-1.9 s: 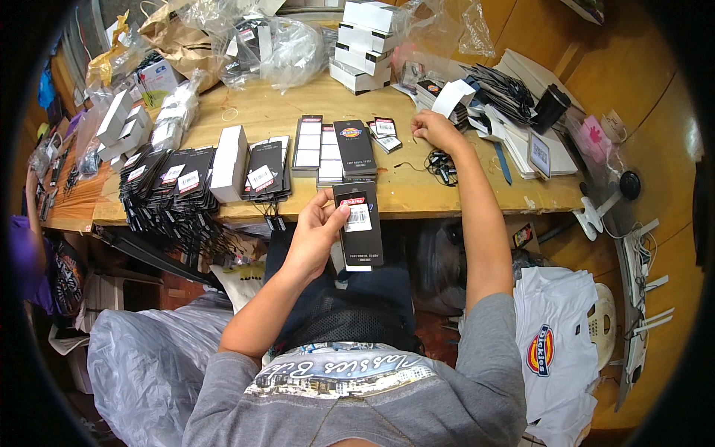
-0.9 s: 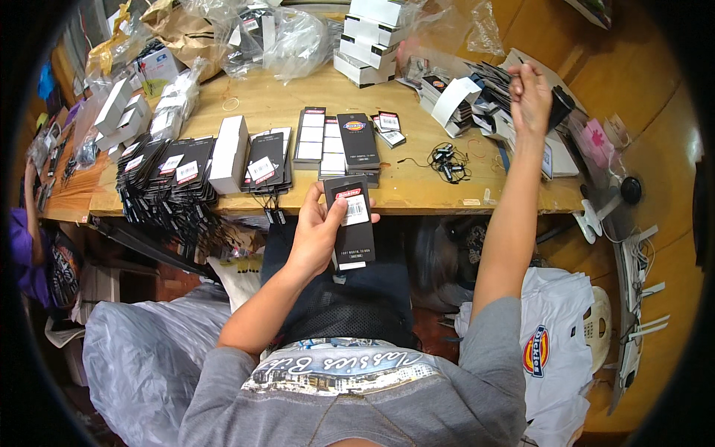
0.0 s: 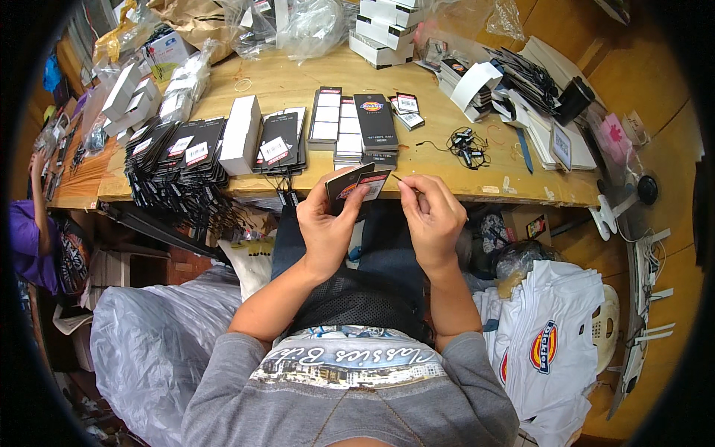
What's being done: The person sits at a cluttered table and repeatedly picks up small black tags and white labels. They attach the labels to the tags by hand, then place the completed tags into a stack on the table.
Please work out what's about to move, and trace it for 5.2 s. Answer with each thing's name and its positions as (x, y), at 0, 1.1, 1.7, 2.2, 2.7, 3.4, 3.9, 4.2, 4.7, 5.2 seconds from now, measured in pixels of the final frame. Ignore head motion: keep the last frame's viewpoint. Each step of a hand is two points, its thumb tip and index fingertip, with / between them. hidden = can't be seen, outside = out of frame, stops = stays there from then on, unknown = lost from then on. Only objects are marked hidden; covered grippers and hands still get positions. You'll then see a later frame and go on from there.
black hang tag set with barcode label: (356, 186) (373, 199) (376, 202) (387, 211) (378, 211) (365, 226) (362, 247) (352, 219) (362, 238) (356, 237)
black string fastener: (402, 181) (393, 190) (398, 202) (398, 210) (390, 212) (378, 215) (376, 216) (378, 216) (402, 215) (395, 215)
left hand: (364, 189)/(356, 171) (375, 205)/(373, 190) (363, 211)/(366, 192) (365, 228)/(381, 203) (362, 207)/(369, 190) (363, 221)/(369, 207) (365, 217)/(362, 213) (316, 194)/(310, 195) (370, 216)/(377, 205) (377, 222)/(378, 199)
right hand: (403, 187)/(408, 183) (392, 192)/(398, 195) (394, 206)/(403, 206) (395, 215)/(406, 215) (392, 216)/(405, 216) (382, 220)/(391, 218) (379, 225)/(385, 220) (401, 229)/(398, 224) (410, 215)/(405, 208) (404, 215)/(401, 208)

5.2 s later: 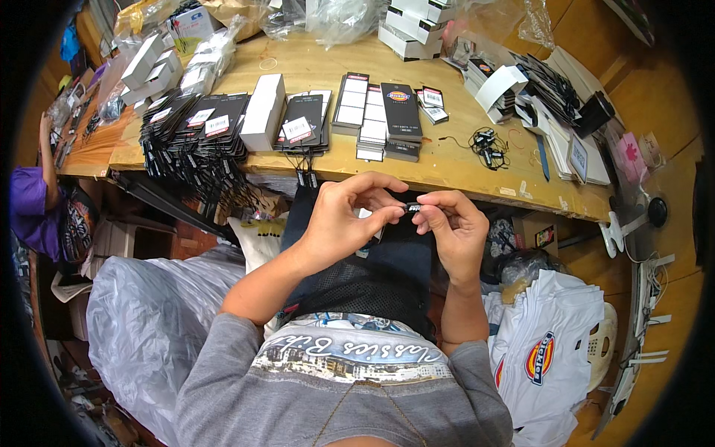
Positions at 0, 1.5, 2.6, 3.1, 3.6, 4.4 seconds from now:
black hang tag set with barcode label: (372, 225) (423, 243) (299, 120) stops
black Dickies hang tag: (401, 110) (401, 110) (401, 109) (401, 86) (405, 85) (393, 82)
black string fastener: (411, 208) (452, 192) (308, 174) (308, 174) hidden hidden
left hand: (397, 210)/(400, 188) (438, 225)/(445, 214) (351, 113)/(358, 69) (355, 86)/(358, 46) (351, 103)/(352, 62) (382, 43)/(379, 42)
right hand: (424, 206)/(422, 199) (458, 177)/(460, 175) (407, 117)/(399, 83) (411, 66)/(412, 56) (419, 58)/(417, 52) (417, 49)/(418, 51)

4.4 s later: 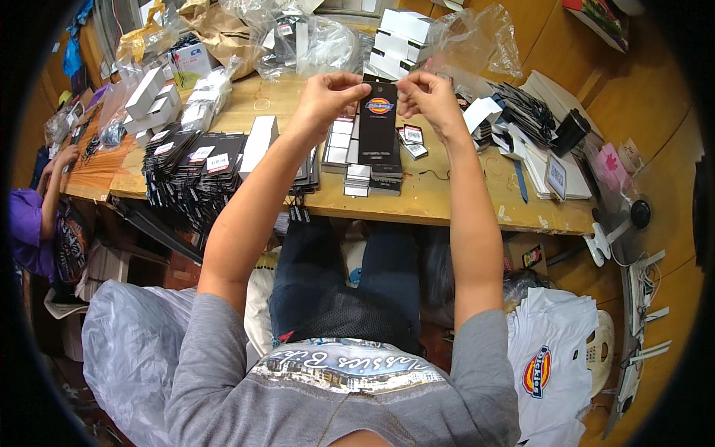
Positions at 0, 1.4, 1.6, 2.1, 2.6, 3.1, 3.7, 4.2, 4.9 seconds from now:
black Dickies hang tag: (378, 123) (388, 190) (375, 200) (385, 221) (380, 234) (375, 225) (381, 217) (393, 224) (395, 225)
long white label with red top: hidden hidden (357, 206) (370, 243) (364, 254) hidden hidden hidden hidden
small barcode label: hidden (398, 169) (383, 175) (386, 194) (384, 208) (396, 213) (401, 217) (409, 214) (404, 232)
black string fastener: hidden (426, 171) (440, 158) (515, 82) (475, 152) (432, 201) (414, 218) (408, 212) (409, 228)
left hand: (368, 88)/(365, 86) (384, 157)/(380, 147) (369, 164)/(366, 156) (371, 187)/(376, 176) (371, 200)/(374, 191) (386, 209)/(382, 198) (391, 218)/(386, 206) (395, 223)/(396, 212) (387, 229)/(382, 216)
right hand: (399, 91)/(400, 92) (430, 172)/(431, 166) (439, 150)/(440, 150) (518, 90)/(513, 88) (484, 144)/(482, 146) (436, 204)/(440, 197) (412, 218)/(420, 216) (410, 214)/(418, 213) (408, 233)/(416, 232)

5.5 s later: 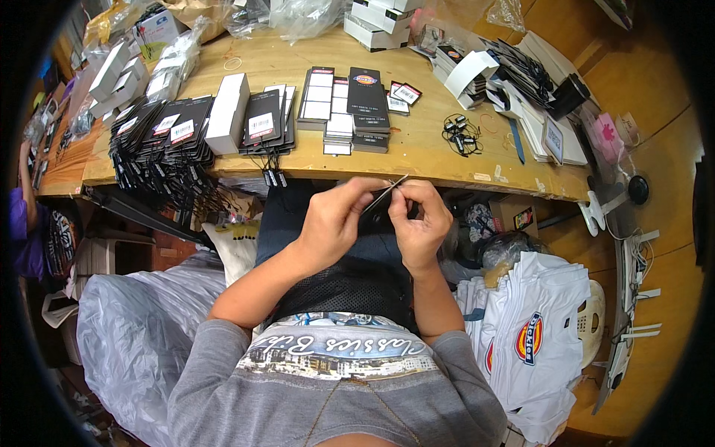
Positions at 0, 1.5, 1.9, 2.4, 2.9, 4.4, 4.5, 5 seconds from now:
black Dickies hang tag: (382, 196) (363, 216) (367, 210) (362, 228) (359, 241) (347, 149) (308, 111) (262, 118)
long white label with red top: hidden (344, 233) (361, 201) (357, 227) (354, 242) hidden hidden hidden
small barcode label: hidden hidden (380, 217) hidden hidden (353, 145) (310, 108) (267, 123)
black string fastener: (394, 187) (377, 202) (373, 211) (400, 207) (399, 208) (415, 163) (362, 150) (278, 172)
left hand: (368, 193)/(379, 181) (369, 202)/(367, 195) (330, 177)/(328, 179) (375, 206)/(384, 197) (381, 211)/(380, 197) (351, 137)/(371, 132) (314, 102)/(331, 102) (289, 82)/(304, 71)
right hand: (395, 195)/(403, 193) (378, 208)/(385, 204) (390, 224)/(389, 216) (407, 212)/(409, 200) (408, 211)/(407, 203) (422, 162)/(424, 157) (366, 171)/(366, 166) (367, 93)/(373, 64)

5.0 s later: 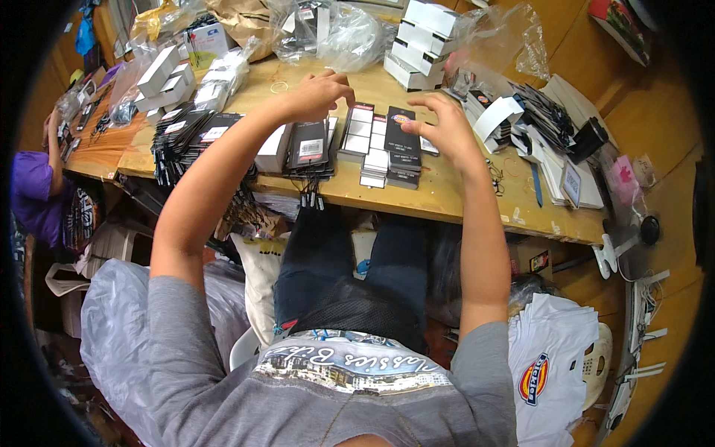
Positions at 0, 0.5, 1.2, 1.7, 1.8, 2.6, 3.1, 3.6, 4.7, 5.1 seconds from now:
black Dickies hang tag: (402, 132) (403, 127) (393, 112) (416, 162) (434, 175) (414, 201) (431, 214) (429, 231) (362, 252) (351, 252)
long white label with red top: (357, 129) (360, 127) (374, 156) (391, 191) (404, 210) (394, 214) hidden hidden hidden hidden
small barcode label: (436, 135) (436, 135) (436, 135) (449, 137) (446, 155) (418, 186) (442, 203) (443, 224) (363, 256) (349, 254)
black string fastener: hidden hidden hidden hidden hidden (487, 134) (472, 136) (462, 171) (420, 256) (431, 248)
left hand: (332, 114)/(347, 105) (352, 132)/(360, 96) (384, 79)/(381, 78) (418, 128)/(411, 124) (439, 141)/(429, 136) (409, 172)/(406, 167) (435, 187)/(432, 183) (439, 206)/(439, 198) (367, 238)/(366, 227) (352, 234)/(347, 222)
right hand: (403, 133)/(410, 106) (407, 138)/(410, 104) (436, 123)/(450, 123) (460, 126)/(467, 122) (461, 138)/(468, 136) (492, 115)/(489, 112) (480, 114)/(480, 110) (471, 157)/(474, 148) (425, 266)/(416, 261) (467, 260)/(464, 256)

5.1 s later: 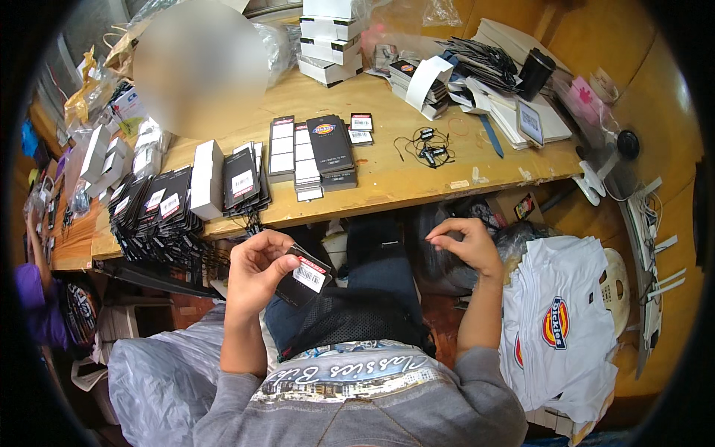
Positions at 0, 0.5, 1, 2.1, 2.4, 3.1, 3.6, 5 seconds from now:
black Dickies hang tag: (303, 277) (336, 266) (364, 248) (355, 224) (376, 228) (366, 233) (381, 238) (348, 267)
long white label with red top: hidden hidden (348, 276) (370, 236) (376, 225) (339, 236) hidden (336, 280)
small barcode label: (309, 274) (346, 258) (366, 230) (374, 223) (376, 225) (382, 233) hidden hidden
black string fastener: (389, 244) (429, 220) (412, 233) (391, 227) (392, 224) (387, 236) (387, 239) (364, 256)
left hand: (298, 259)/(292, 248) (336, 245)/(333, 236) (350, 227)/(344, 224) (366, 229)/(360, 214) (364, 239)/(371, 222) (355, 239)/(349, 230) (362, 251)/(371, 234) (354, 262)/(354, 252)
right hand: (436, 240)/(432, 237) (524, 192)/(512, 190) (425, 227)/(423, 220) (389, 222)/(393, 220) (394, 228)/(398, 226) (388, 237)/(393, 236) (387, 241)/(396, 241) (365, 259)/(371, 256)

